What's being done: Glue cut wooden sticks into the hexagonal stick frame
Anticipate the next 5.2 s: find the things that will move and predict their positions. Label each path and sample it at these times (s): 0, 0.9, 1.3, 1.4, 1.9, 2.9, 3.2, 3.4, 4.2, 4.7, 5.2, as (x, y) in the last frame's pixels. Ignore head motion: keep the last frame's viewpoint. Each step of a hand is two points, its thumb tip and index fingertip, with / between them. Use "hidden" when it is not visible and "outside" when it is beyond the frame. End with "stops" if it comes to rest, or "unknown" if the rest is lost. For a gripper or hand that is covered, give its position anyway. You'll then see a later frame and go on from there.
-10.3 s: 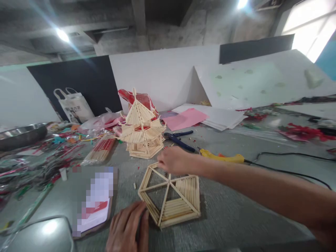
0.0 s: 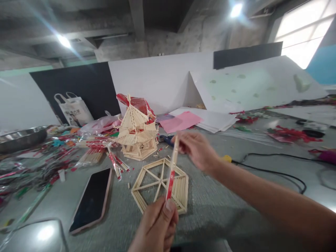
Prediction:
wooden chopstick: (172, 170) (161, 185) (155, 164) (128, 165) (156, 175) (178, 173) (179, 177) stops
wooden chopstick: (174, 170) (164, 186) (159, 168) (156, 153) (146, 159) stops
left hand: (173, 198)/(173, 223) (161, 215)/(156, 191) (139, 189)/(145, 190) (117, 195)/(121, 188) (137, 192)/(139, 188) (174, 173)/(173, 176) (173, 187)/(174, 187) (171, 191)/(172, 192) (169, 190)/(171, 193) (165, 190)/(168, 195) (165, 191)/(168, 195)
right hand: (179, 131)/(176, 142) (174, 145)/(173, 154) (176, 143)/(175, 149) (174, 140)/(172, 143) (176, 142)/(173, 139) (187, 172)/(186, 175) (189, 180)/(192, 184) (191, 182)/(193, 187) stops

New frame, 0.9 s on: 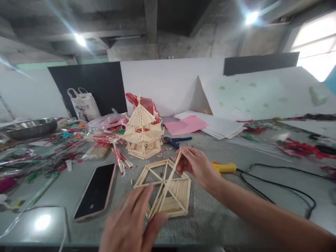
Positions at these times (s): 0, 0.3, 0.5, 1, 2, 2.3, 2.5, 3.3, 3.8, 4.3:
wooden chopstick: (164, 185) (159, 164) (134, 162) (160, 175) (181, 175) (182, 180) (182, 180) stops
wooden chopstick: (167, 186) (163, 169) (160, 154) (149, 159) stops
left hand: (163, 214)/(159, 191) (142, 187)/(147, 188) (122, 190)/(125, 184) (141, 189)/(142, 186) (177, 175)/(176, 178) (175, 188)/(176, 189) (173, 192)/(174, 193) (171, 191)/(173, 195) (167, 191)/(170, 196) (167, 192)/(169, 196)
right hand: (180, 148)/(178, 156) (181, 146)/(180, 152) (179, 143)/(177, 146) (181, 145)/(178, 142) (190, 176)/(189, 178) (192, 184)/(195, 188) (194, 186)/(195, 191) stops

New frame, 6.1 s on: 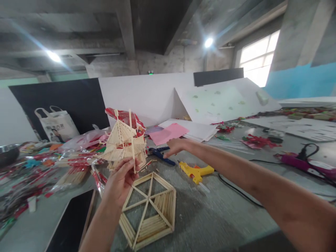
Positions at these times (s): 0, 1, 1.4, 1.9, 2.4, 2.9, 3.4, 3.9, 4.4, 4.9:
blue-handled cutting pliers: (160, 154) (170, 151) (171, 166) (164, 169) (164, 169) (164, 170) (162, 171) (161, 171) (160, 172) (160, 173)
wooden chopstick: (132, 142) (132, 144) (142, 150) (144, 148) (147, 147) (148, 148) (147, 148) (147, 150) (146, 153) (147, 154)
left hand: (137, 163)/(134, 160) (135, 162)/(132, 160) (143, 166)/(141, 165) (143, 166)/(142, 164) (143, 165)/(139, 163) (144, 166)/(139, 163) (143, 167)/(138, 163) (142, 168)/(137, 164) (139, 170)/(138, 162) (139, 171)/(139, 163)
right hand: (166, 160)/(169, 151) (180, 158)/(183, 158) (179, 178)/(188, 179) (169, 180)/(177, 180) (169, 180)/(176, 179) (169, 181)/(177, 180) (167, 181)/(176, 181) (167, 182)/(175, 181) (166, 183)/(175, 183) (166, 185)/(175, 185)

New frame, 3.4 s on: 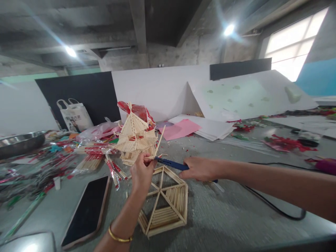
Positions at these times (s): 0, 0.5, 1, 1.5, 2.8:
left hand: (155, 160)/(150, 156) (154, 161)/(149, 156) (151, 162)/(150, 155) (151, 164)/(151, 156) (155, 162)/(155, 166)

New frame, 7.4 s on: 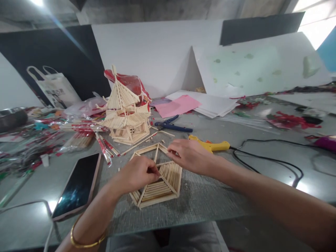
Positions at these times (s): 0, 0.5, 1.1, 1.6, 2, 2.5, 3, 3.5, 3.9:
yellow hot glue gun: (209, 146) (209, 146) (209, 146) (209, 146) (209, 146) (209, 146) (204, 146) (206, 141) (209, 159)
short cut wooden stick piece: (159, 172) (159, 174) (158, 174) (159, 174) (159, 165) (149, 168) (149, 158) (163, 141) (165, 142)
left hand: (157, 177)/(159, 179) (153, 180)/(157, 183) (152, 180)/(156, 185) (152, 178)/(157, 184) (154, 174)/(156, 178) (145, 171)/(146, 176) (150, 160)/(150, 158) (162, 142)/(160, 143) (162, 146)/(162, 147)
right hand: (169, 152)/(173, 156) (168, 155)/(173, 158) (168, 158)/(172, 160) (167, 161)/(172, 163) (163, 167)/(163, 169) (183, 134)/(179, 135) (213, 150)/(207, 147) (199, 146)/(200, 140) (197, 166)/(202, 156)

